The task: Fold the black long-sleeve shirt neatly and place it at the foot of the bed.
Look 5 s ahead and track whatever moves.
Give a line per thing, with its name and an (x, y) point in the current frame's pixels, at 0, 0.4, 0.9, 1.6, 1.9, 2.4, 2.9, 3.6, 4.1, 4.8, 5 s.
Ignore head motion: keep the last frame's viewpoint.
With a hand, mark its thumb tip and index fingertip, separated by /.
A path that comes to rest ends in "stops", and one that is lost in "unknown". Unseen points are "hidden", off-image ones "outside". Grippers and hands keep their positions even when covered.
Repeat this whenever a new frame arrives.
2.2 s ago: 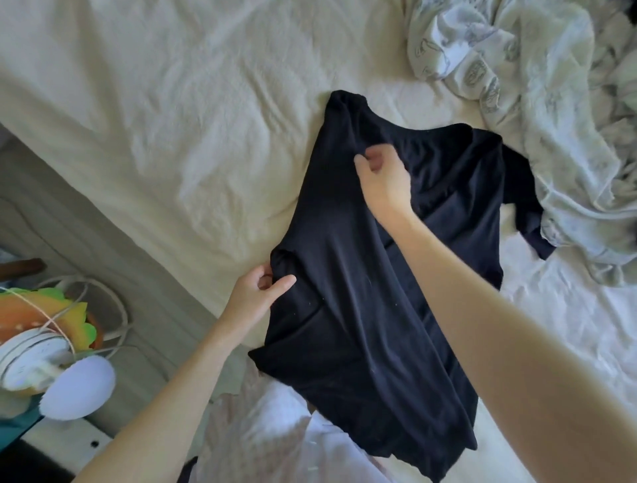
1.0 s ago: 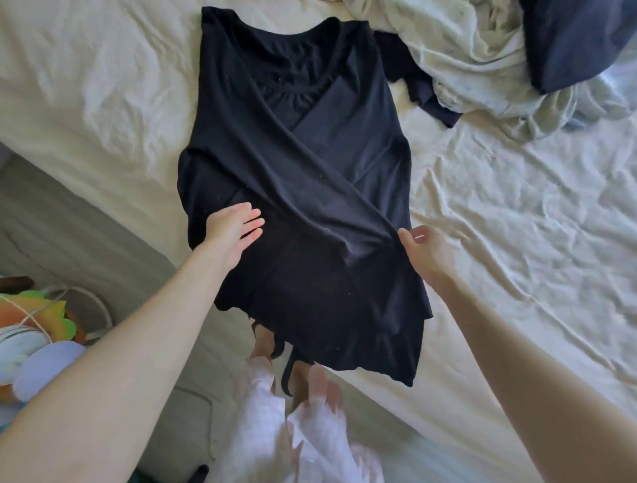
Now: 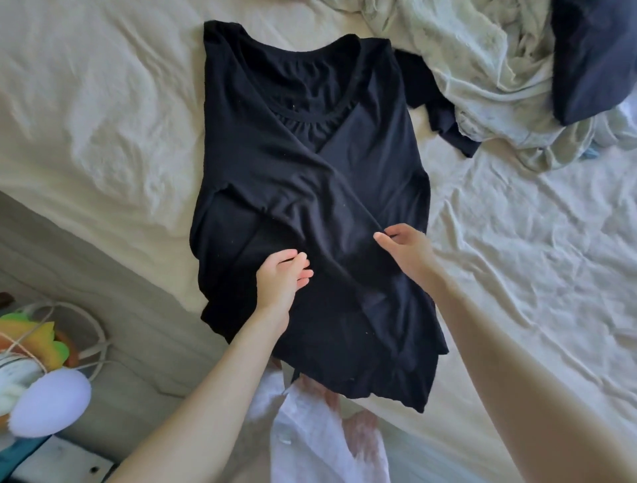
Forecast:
black long-sleeve shirt: (317, 214) (328, 236) (337, 260) (336, 263) (318, 241) (315, 239) (318, 242) (331, 289) (344, 340) (325, 173) (314, 146)
left hand: (301, 255)/(297, 250) (384, 315)/(386, 317) (396, 355)/(380, 343) (254, 363)/(252, 347) (214, 285)/(193, 270) (223, 345)/(213, 345) (244, 369)/(243, 366) (204, 444)/(207, 450) (178, 472)/(177, 466) (133, 82)/(139, 78) (158, 44)/(166, 48)
right hand: (375, 232)/(380, 237) (428, 325)/(433, 335) (428, 348)/(429, 341) (392, 381)/(393, 358) (357, 356)/(367, 323) (387, 362)/(390, 345) (412, 381)/(415, 383) (437, 430)/(441, 438) (482, 433)/(475, 428) (505, 73)/(494, 83) (461, 54)/(449, 59)

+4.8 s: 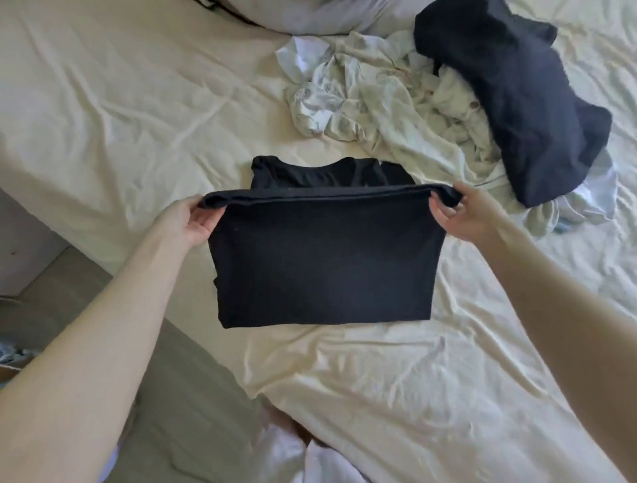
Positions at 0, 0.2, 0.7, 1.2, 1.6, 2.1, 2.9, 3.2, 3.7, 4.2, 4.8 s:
black long-sleeve shirt: (326, 249) (322, 230) (320, 228) (324, 225) (381, 222) (383, 228) (388, 244) (404, 320) (384, 278) (375, 276) (373, 278)
left hand: (206, 197)/(210, 195) (222, 173)/(226, 173) (240, 290)/(243, 306) (242, 276)/(243, 274) (423, 279)/(423, 270) (339, 310)/(354, 293) (352, 314)/(361, 295) (373, 384)/(381, 364) (348, 260)/(327, 240) (361, 282)/(360, 254) (337, 273)/(334, 271)
right hand: (449, 180)/(442, 186) (423, 167)/(415, 169) (413, 278)/(405, 286) (350, 297)/(349, 273) (451, 255)/(420, 257) (431, 273)/(428, 273) (428, 299)/(430, 299) (458, 367)/(466, 376) (431, 254)/(423, 254) (382, 283)/(378, 256) (408, 268)/(409, 269)

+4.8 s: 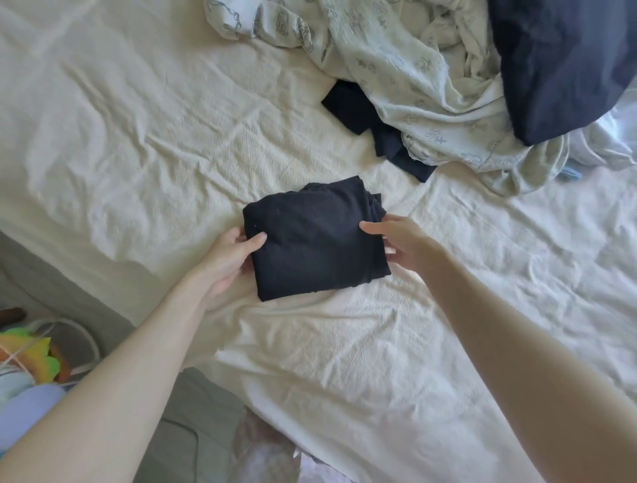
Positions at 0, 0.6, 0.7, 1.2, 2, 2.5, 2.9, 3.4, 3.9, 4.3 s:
black long-sleeve shirt: (314, 239) (322, 327) (332, 363) outside outside outside outside outside outside outside
left hand: (264, 234)/(266, 229) (250, 332)/(247, 309) (247, 384)/(244, 357) outside outside outside outside outside outside outside
right hand: (358, 227)/(362, 227) (402, 339)/(397, 308) (431, 403)/(425, 354) outside outside outside outside outside outside outside

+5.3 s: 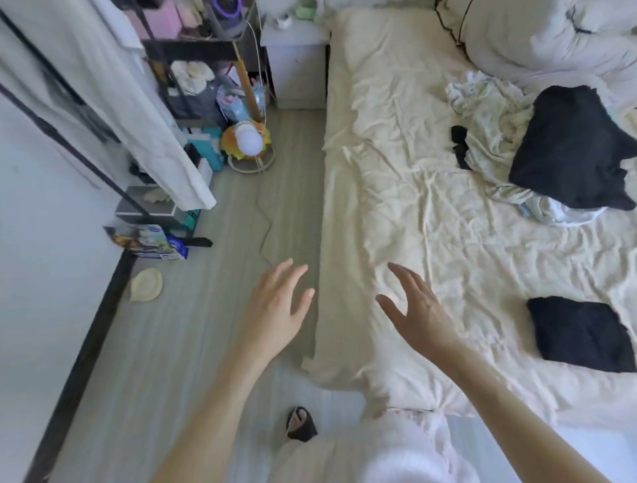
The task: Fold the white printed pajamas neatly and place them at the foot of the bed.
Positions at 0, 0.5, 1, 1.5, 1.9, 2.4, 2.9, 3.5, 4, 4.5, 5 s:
white printed pajama top: (493, 154) (493, 154) (493, 154) (493, 154) (493, 154) (493, 154) (493, 154) (476, 138) (457, 94) (428, 44) (440, 25)
left hand: (310, 288)/(304, 264) (166, 292)/(165, 270) (197, 189)/(197, 177) (250, 89)/(253, 80) (275, 33)/(280, 28) (350, 40)/(357, 37) (390, 102)/(401, 97) (388, 109)/(395, 109) (400, 81)/(402, 79) (367, 40)/(370, 41) (401, 16)/(398, 27)
right hand: (378, 297)/(389, 263) (274, 304)/(284, 276) (278, 203)/(288, 185) (304, 96)/(318, 83) (318, 49)/(334, 41) (383, 56)/(399, 55) (443, 109)/(454, 111) (446, 116)/(442, 116) (392, 85)/(391, 83) (416, 69)/(403, 94) (401, 25)/(396, 23)

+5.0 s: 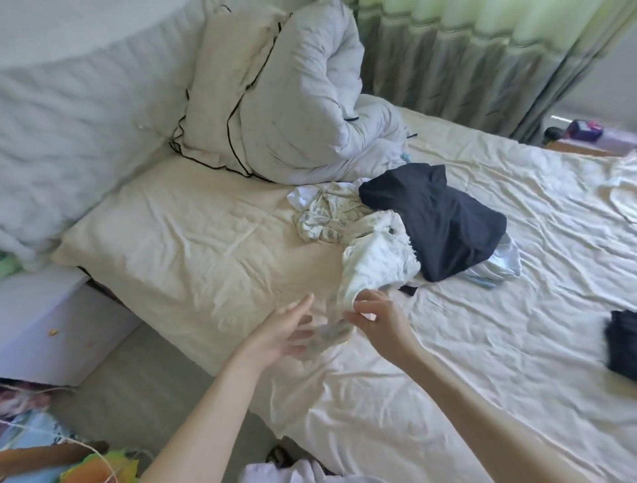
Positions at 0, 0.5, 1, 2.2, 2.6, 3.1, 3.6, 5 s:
white printed pajama top: (370, 264) (384, 322) (391, 336) (415, 311) (417, 317) (411, 311) (404, 322) (368, 245)
left hand: (316, 294)/(324, 308) (374, 392)/(378, 389) (362, 303)/(365, 269) (473, 165)/(456, 178) (376, 206)/(381, 210) (343, 205)/(358, 213) (339, 261)/(339, 240) (272, 42)/outside
right hand: (344, 315)/(359, 335) (399, 326)/(394, 343) (432, 293)/(420, 276) (508, 242)/(502, 242) (500, 224)/(486, 229) (491, 233)/(468, 242) (435, 267)/(434, 249) (492, 72)/(482, 74)

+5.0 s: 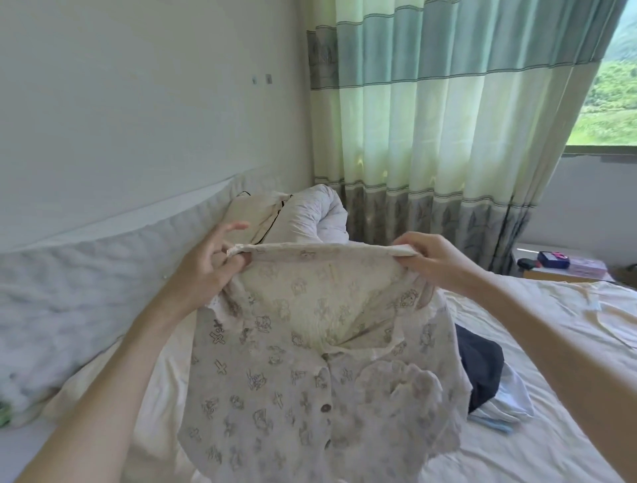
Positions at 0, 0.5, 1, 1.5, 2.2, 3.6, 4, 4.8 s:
white printed pajama top: (326, 383) (317, 388) (321, 373) (303, 351) (279, 470) (293, 440) (299, 451) (300, 446)
left hand: (250, 251)/(256, 231) (217, 250)/(225, 265) (243, 290)/(250, 279) (245, 244)/(243, 247) (189, 357)/(192, 355) (256, 374)/(252, 377) (262, 375)/(258, 388) (280, 380)/(282, 377)
right hand: (393, 255)/(386, 256) (389, 288)/(352, 261) (377, 246)/(380, 252) (361, 237)/(377, 236) (374, 321)/(389, 333) (324, 361)/(333, 364) (327, 375)/(333, 370) (329, 370)/(325, 372)

